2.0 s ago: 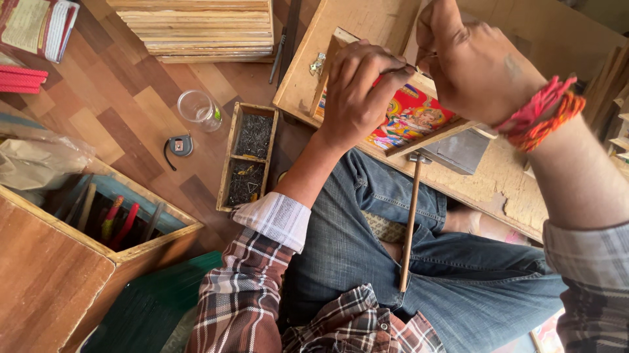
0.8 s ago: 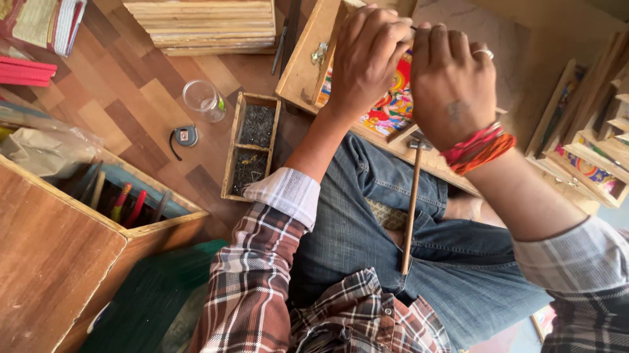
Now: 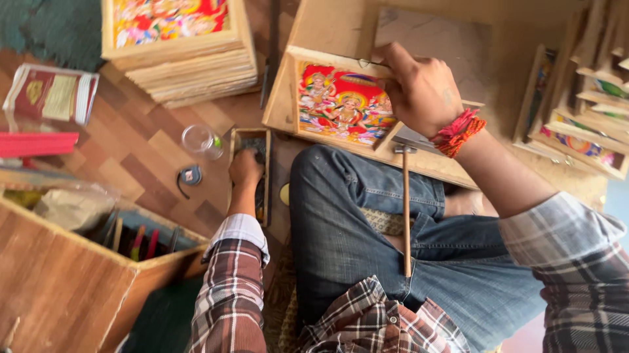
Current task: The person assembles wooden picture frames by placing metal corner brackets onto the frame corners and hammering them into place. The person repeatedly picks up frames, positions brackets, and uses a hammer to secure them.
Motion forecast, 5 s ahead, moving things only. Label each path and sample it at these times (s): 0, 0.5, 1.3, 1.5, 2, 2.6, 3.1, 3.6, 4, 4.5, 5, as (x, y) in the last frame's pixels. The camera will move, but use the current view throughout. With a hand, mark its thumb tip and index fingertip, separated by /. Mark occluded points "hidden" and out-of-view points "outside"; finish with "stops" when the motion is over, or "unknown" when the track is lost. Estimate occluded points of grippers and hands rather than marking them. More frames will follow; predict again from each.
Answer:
wooden-handled hammer: (406, 204) (406, 204) (418, 191) (460, 165) (502, 156) (514, 172) (423, 189) (416, 211) stops
wooden framed deity picture: (349, 100) (428, 85) (413, 91) (413, 96) (413, 102) (414, 105) (410, 90) (460, 74) outside hidden hidden
wooden framed deity picture: (172, 22) (172, 22) (172, 22) (172, 22) (172, 22) (172, 22) (172, 22) (172, 22) (172, 22) (172, 22) (174, 35)
small metal hanger bracket: (365, 64) hidden hidden hidden (416, 132) (416, 132) (418, 131) hidden hidden hidden hidden
left hand: (259, 161)/(257, 150) (255, 154)/(255, 151) (419, 123)/(419, 119) (416, 129)/(414, 124) (406, 123)/(416, 113) (398, 122)/(422, 99) (395, 121)/(373, 94) (501, 175)/(485, 123) (409, 91)/(394, 58) (222, 70)/(209, 42) (215, 60)/(211, 34)
right hand: (392, 80)/(377, 44) (450, 123)/(453, 124) (411, 241)/(421, 215) (453, 230)/(464, 203) (466, 214)/(475, 193) (468, 213)/(472, 200) (423, 241)/(422, 221) (425, 153)/(442, 132) outside (399, 138)/(398, 130) (323, 98)/(305, 82)

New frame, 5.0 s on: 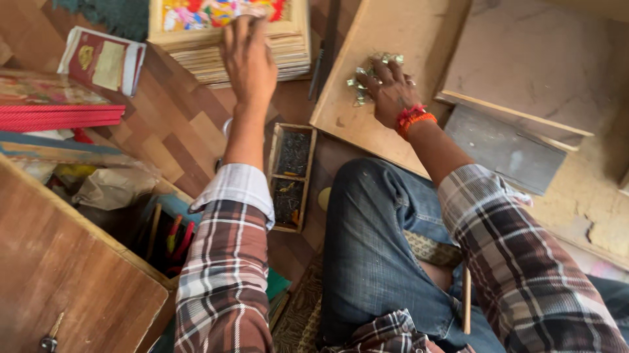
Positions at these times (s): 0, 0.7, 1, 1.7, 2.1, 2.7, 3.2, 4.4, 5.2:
wooden-handled hammer: (467, 294) (467, 294) (467, 294) (467, 294) (467, 294) (467, 294) (467, 294) (467, 294) (477, 251)
wooden framed deity picture: (224, 14) (353, 75) (416, 123) (466, 139) (469, 137) (449, 130) (444, 131) (509, 111) (509, 109)
small metal hanger bracket: hidden hidden (453, 80) (488, 87) (530, 62) (486, 74) (472, 76) hidden hidden
left hand: (265, 47)/(264, 17) (457, 105)/(431, 98) (504, 157)/(488, 150) (485, 90)/(474, 82) (468, 87)/(474, 57) (435, 81)/(456, 75) (440, 75)/(460, 68) (300, 158)/(301, 152) (491, 145)/(493, 142)
right hand: (381, 97)/(363, 77) (422, 83)/(423, 70) (463, 74)/(460, 80) (507, 79)/(507, 76) (530, 62)/(529, 52) (495, 76)/(502, 55) (492, 95)/(481, 86) (530, 167)/(538, 155) (451, 270)/(471, 242)

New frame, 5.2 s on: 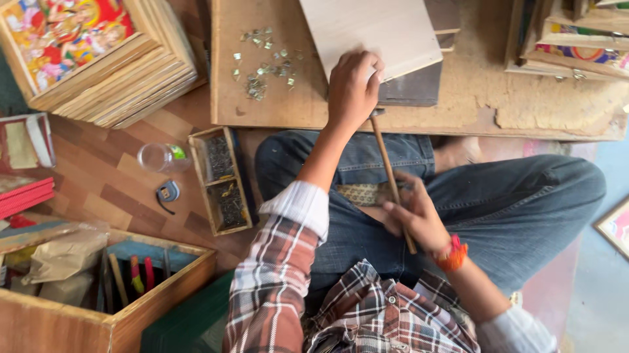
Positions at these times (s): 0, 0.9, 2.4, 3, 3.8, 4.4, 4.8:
wooden-handled hammer: (391, 176) (433, 110) (391, 187) stops
wooden framed deity picture: (369, 34) (369, 41) outside hidden hidden hidden hidden
wooden framed deity picture: (69, 37) (69, 37) (69, 37) (69, 37) (97, 64) (188, 84) (261, 86)
left hand: (374, 75)/(373, 71) (379, 76)/(379, 71) (429, 121)/(411, 62) (177, 52)/(148, 30) (164, 75)/(155, 62) (302, 57)/(275, 57) (369, 80)/(353, 66)
right hand: (388, 203)/(399, 170) (444, 173)/(454, 150) (401, 97)/(411, 70) outside (299, 80)/(296, 79) (338, 22)/outside (323, 24)/(320, 13)

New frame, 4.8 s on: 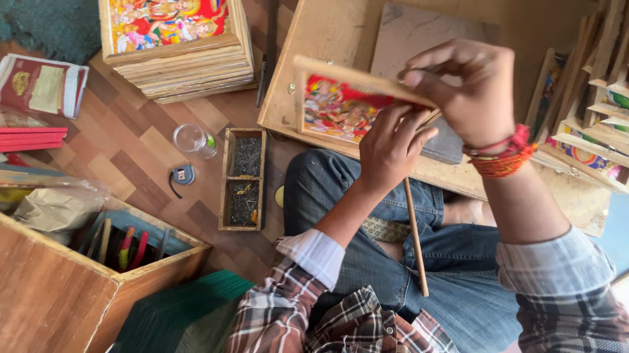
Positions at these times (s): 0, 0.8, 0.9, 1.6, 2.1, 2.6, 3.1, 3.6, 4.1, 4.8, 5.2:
wooden framed deity picture: (356, 106) (366, 106) (366, 106) (360, 111) (357, 110) (359, 112) (358, 111) (364, 110) (430, 67) (418, 96) (419, 99)
small metal hanger bracket: hidden (381, 61) (380, 61) (370, 67) (362, 59) hidden hidden hidden hidden hidden (413, 132)
left hand: (432, 128)/(425, 113) (348, 75)/(353, 69) (349, 75)/(354, 70) (345, 76)/(350, 73) (351, 68)/(351, 65) (350, 63)/(353, 51) (352, 62)/(355, 53) (348, 69)/(370, 49) (251, 138)/(250, 133) (251, 163)/(250, 156) (272, 129)/(273, 122)
right hand: (415, 76)/(417, 67) (390, 54)/(388, 48) (389, 54)/(388, 47) (385, 63)/(390, 62) (382, 72)/(378, 69) (394, 82)/(374, 59) (392, 94)/(389, 51) (398, 82)/(392, 67) (494, 71)/(490, 61) (430, 134)/(422, 133) (404, 216)/(418, 189)

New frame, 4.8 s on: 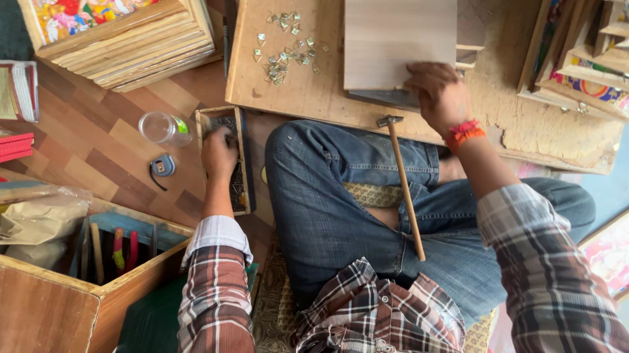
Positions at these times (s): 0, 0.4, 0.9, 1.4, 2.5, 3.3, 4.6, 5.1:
wooden-handled hammer: (405, 186) (405, 186) (452, 141) (446, 117) (442, 120) (481, 114) (394, 176) (394, 176)
wooden framed deity picture: (400, 41) (402, 45) (401, 53) (396, 56) (399, 51) (398, 58) outside outside
left hand: (232, 141)/(230, 133) (243, 103)/(243, 94) (397, 80)/(394, 76) (396, 81)/(392, 77) (396, 82)/(392, 79) (384, 77)/(401, 47) (560, 191)/(590, 150) (430, 116)/(435, 87)
right hand: (417, 85)/(408, 85) (396, 179)/(409, 149) (450, 189)/(463, 162) (457, 174)/(456, 143) (457, 173)/(453, 148) (465, 172)/(464, 157) (469, 80)/(481, 68) outside

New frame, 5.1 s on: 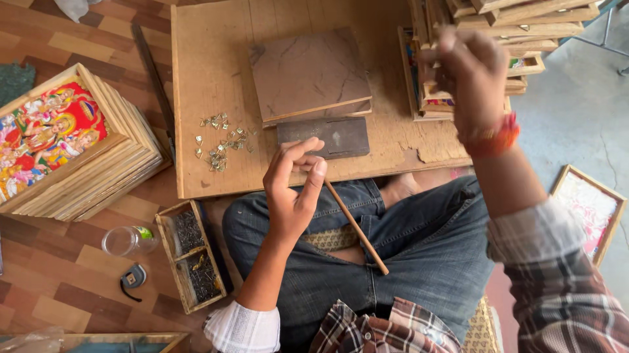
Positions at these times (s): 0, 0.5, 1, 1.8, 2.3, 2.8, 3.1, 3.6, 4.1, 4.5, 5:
bunch of wooden picture frames: hidden outside outside (512, 34) (350, 76) (323, 47) (308, 50) (302, 46) (304, 47) (305, 49) (304, 42)
left hand: (323, 162)/(317, 140) outside outside outside (218, 77)/(234, 59) (234, 91)/(221, 52) (169, 70)/(191, 42) (195, 6)/outside (205, 12)/(229, 11) (215, 10)/(224, 13) (191, 54)/(217, 38)
right hand: (461, 38)/(452, 38) (573, 31)/(627, 6) (580, 34)/(561, 23) (584, 112)/(595, 73) (405, 120)/(420, 71) (353, 79)/(351, 50) (356, 87)/(353, 60) (357, 80)/(364, 21) (346, 69)/(353, 39) (347, 78)/(377, 51) (346, 60)/outside

